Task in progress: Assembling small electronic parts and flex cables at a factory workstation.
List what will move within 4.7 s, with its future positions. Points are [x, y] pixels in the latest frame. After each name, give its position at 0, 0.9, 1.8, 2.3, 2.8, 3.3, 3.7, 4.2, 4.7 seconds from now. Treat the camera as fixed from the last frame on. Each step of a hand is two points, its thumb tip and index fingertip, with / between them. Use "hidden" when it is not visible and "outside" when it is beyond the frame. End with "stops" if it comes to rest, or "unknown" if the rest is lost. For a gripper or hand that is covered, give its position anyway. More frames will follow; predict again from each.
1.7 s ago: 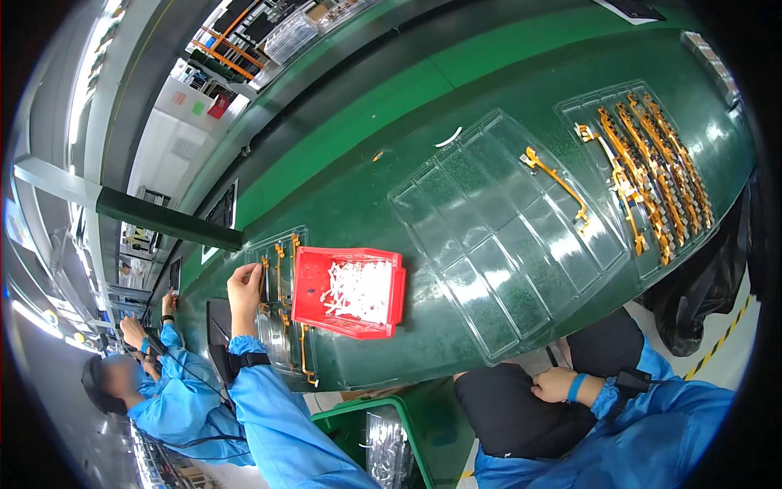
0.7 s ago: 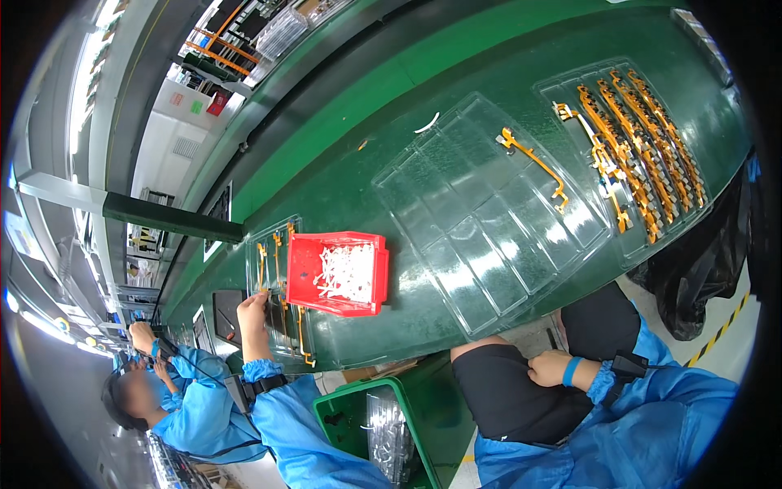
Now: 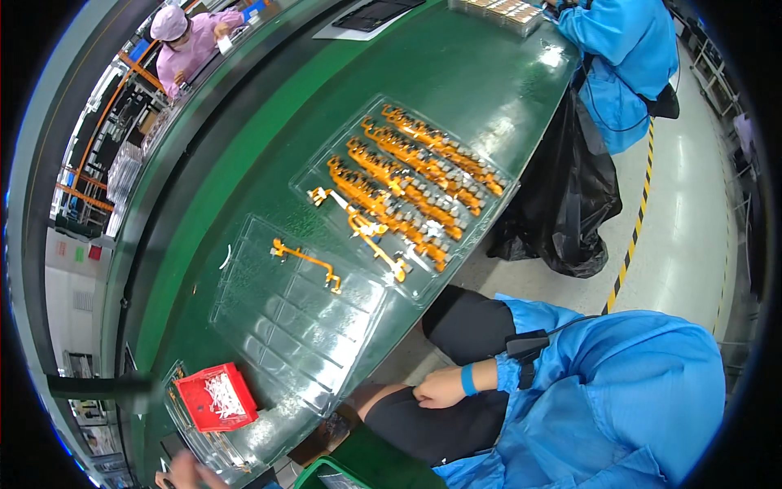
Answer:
orange flex cable: [308, 259] [306, 280] [535, 411] [517, 365] [513, 374] [523, 355] [520, 359] [514, 359] [508, 361]
left hand: [200, 465]/[186, 455] [306, 297]/[303, 296] [521, 417]/[519, 411] [532, 392]/[520, 383] [523, 398]/[523, 394] [510, 402]/[511, 407] [505, 403]/[508, 409] [504, 396]/[504, 403] [502, 396]/[497, 400]
right hand: [422, 405]/[424, 400] [522, 327]/[511, 328] [540, 405]/[533, 411] [508, 346]/[496, 364] [521, 385]/[507, 396] [520, 384]/[507, 393] [523, 387]/[510, 400] [514, 381]/[507, 399] [508, 375]/[498, 393]

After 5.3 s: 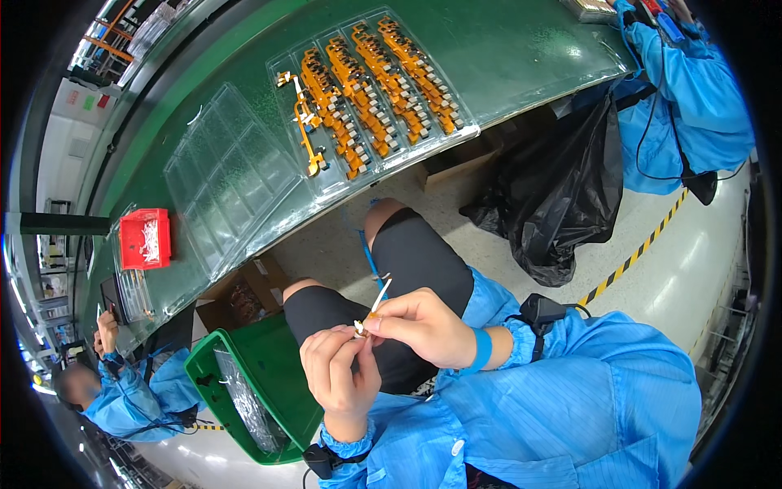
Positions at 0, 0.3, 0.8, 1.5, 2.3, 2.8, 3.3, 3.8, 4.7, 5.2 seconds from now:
orange flex cable: [379, 302] [380, 299] [384, 305] [366, 294] [364, 311] [367, 307] [369, 303] [363, 299] [316, 322] [271, 369]
left hand: [364, 336]/[358, 341] [360, 337]/[355, 343] [356, 340]/[349, 343] [248, 436]/[247, 437] [347, 353]/[338, 352] [352, 345]/[345, 346] [352, 335]/[347, 339] [346, 337]/[347, 342] [240, 396]/[237, 396] [238, 417]/[230, 414]
right hand: [369, 323]/[363, 339] [371, 327]/[365, 340] [370, 337]/[368, 335] [367, 327]/[358, 335] [368, 347]/[371, 349] [375, 346]/[376, 346] [379, 341]/[377, 336] [366, 331]/[370, 332] [318, 349]/[323, 356] [283, 392]/[295, 393]

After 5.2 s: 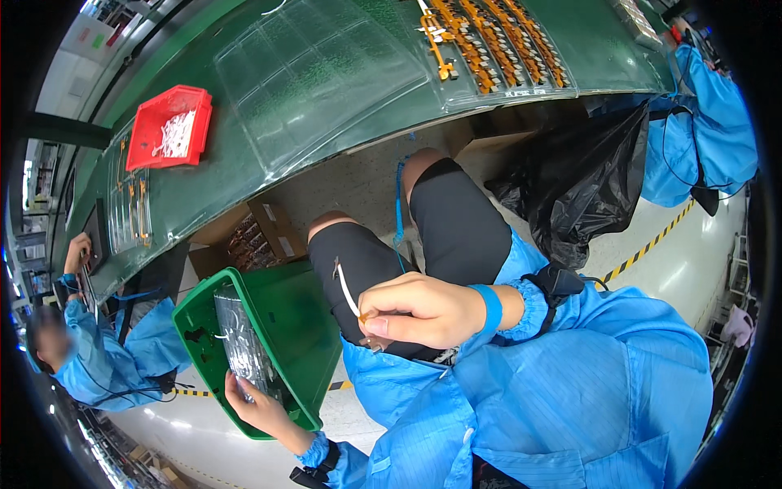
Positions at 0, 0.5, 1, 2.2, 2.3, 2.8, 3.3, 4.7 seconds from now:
orange flex cable: [351, 300] [362, 338] [376, 330] [375, 346] [363, 341] [348, 337] [368, 318] [362, 324]
left hand: [242, 380]/[231, 376] [354, 352]/[352, 338] [360, 347]/[362, 341] [225, 391]/[220, 387] [240, 396]/[234, 394] [332, 347]/[362, 338] [362, 334]/[375, 329] [371, 332]/[367, 335]
right hand: [372, 330]/[379, 334] [375, 366]/[383, 359] [391, 367]/[395, 356] [394, 370]/[396, 362] [388, 361]/[389, 354] [381, 364]/[376, 356] [406, 351]/[402, 344] [385, 330]/[385, 326]

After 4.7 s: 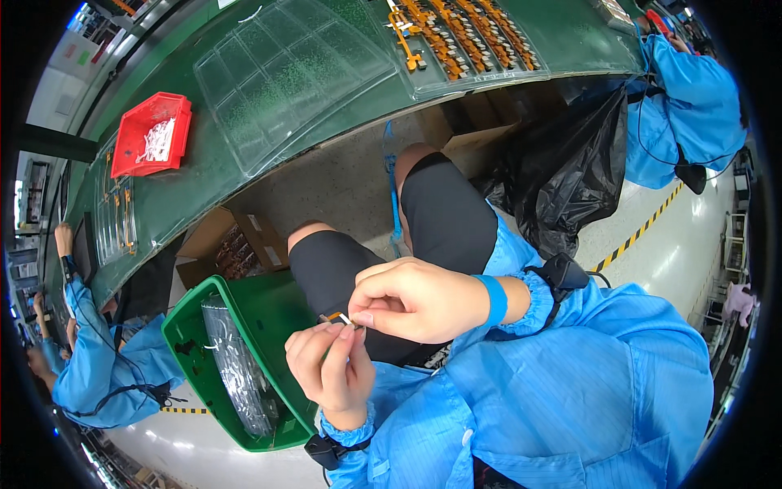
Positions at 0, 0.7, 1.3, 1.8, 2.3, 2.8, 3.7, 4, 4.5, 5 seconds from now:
orange flex cable: [342, 319] [358, 336] [350, 335] [352, 361] [369, 338] [373, 345] [366, 330] [364, 322] [367, 300] [339, 303]
left hand: [353, 328]/[348, 330] [335, 331]/[332, 336] [214, 420]/[216, 421] [348, 372]/[347, 361] [353, 349]/[355, 340] [362, 349]/[360, 341] [354, 338]/[348, 332] [355, 339]/[355, 332] [240, 369]/[238, 359] [253, 398]/[251, 403]
right hand: [365, 324]/[366, 320] [381, 338]/[381, 332] [369, 337]/[365, 335] [373, 365]/[370, 356] [382, 351]/[381, 342] [387, 353]/[386, 345] [384, 340]/[379, 332] [399, 346]/[386, 334] [385, 312]/[372, 307] [352, 293]/[344, 292]

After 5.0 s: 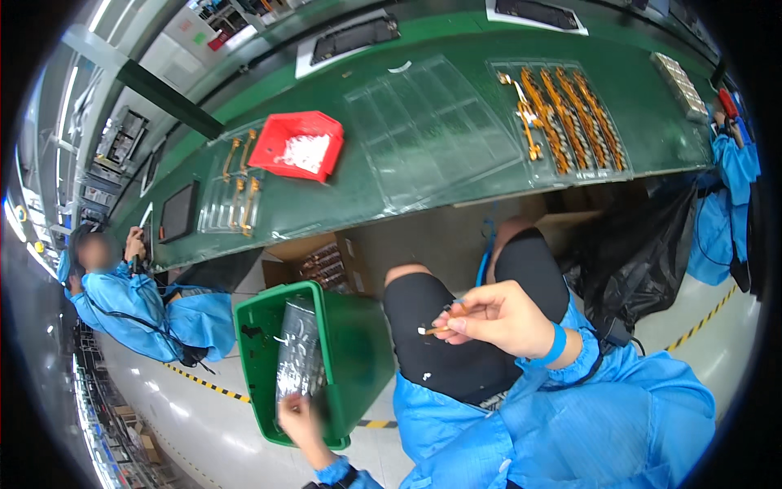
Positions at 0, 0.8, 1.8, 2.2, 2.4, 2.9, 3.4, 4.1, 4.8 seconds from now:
orange flex cable: [442, 326] [370, 322] [315, 309] [329, 314] [320, 321] [206, 252] [214, 205] [217, 219] [222, 198]
left hand: [304, 393]/[299, 397] [334, 316]/[343, 305] [283, 273]/[293, 267] [303, 288]/[307, 281] [291, 291]/[291, 285] [199, 260]/[195, 257] [210, 205]/[206, 202] [219, 200]/[216, 200] [429, 173]/[425, 169]
right hand: [455, 321]/[448, 320] [379, 336]/[372, 332] [311, 300]/[308, 304] [342, 327]/[338, 324] [339, 336]/[334, 331] [349, 346]/[348, 341] [381, 321]/[390, 325] [393, 310]/[402, 317] [556, 192]/[556, 190]

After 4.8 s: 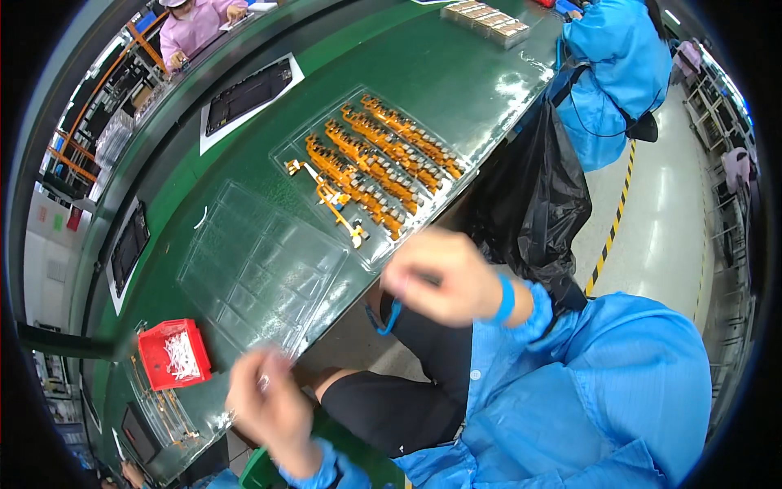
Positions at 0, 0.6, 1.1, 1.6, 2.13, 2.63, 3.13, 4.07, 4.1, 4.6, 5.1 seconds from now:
orange flex cable: [341, 219] [334, 209] [380, 286] [407, 233] [449, 130] [426, 156] [429, 147] stops
left hand: [272, 356]/[268, 350] [349, 240]/[344, 238] [384, 313]/[378, 301] [316, 359]/[281, 342] unknown
right hand: [397, 284]/[396, 280] [391, 237]/[382, 206] [396, 292]/[381, 309] [410, 252]/[393, 264] [447, 150]/[444, 151] [433, 165]/[429, 159] [431, 164]/[432, 167] stops

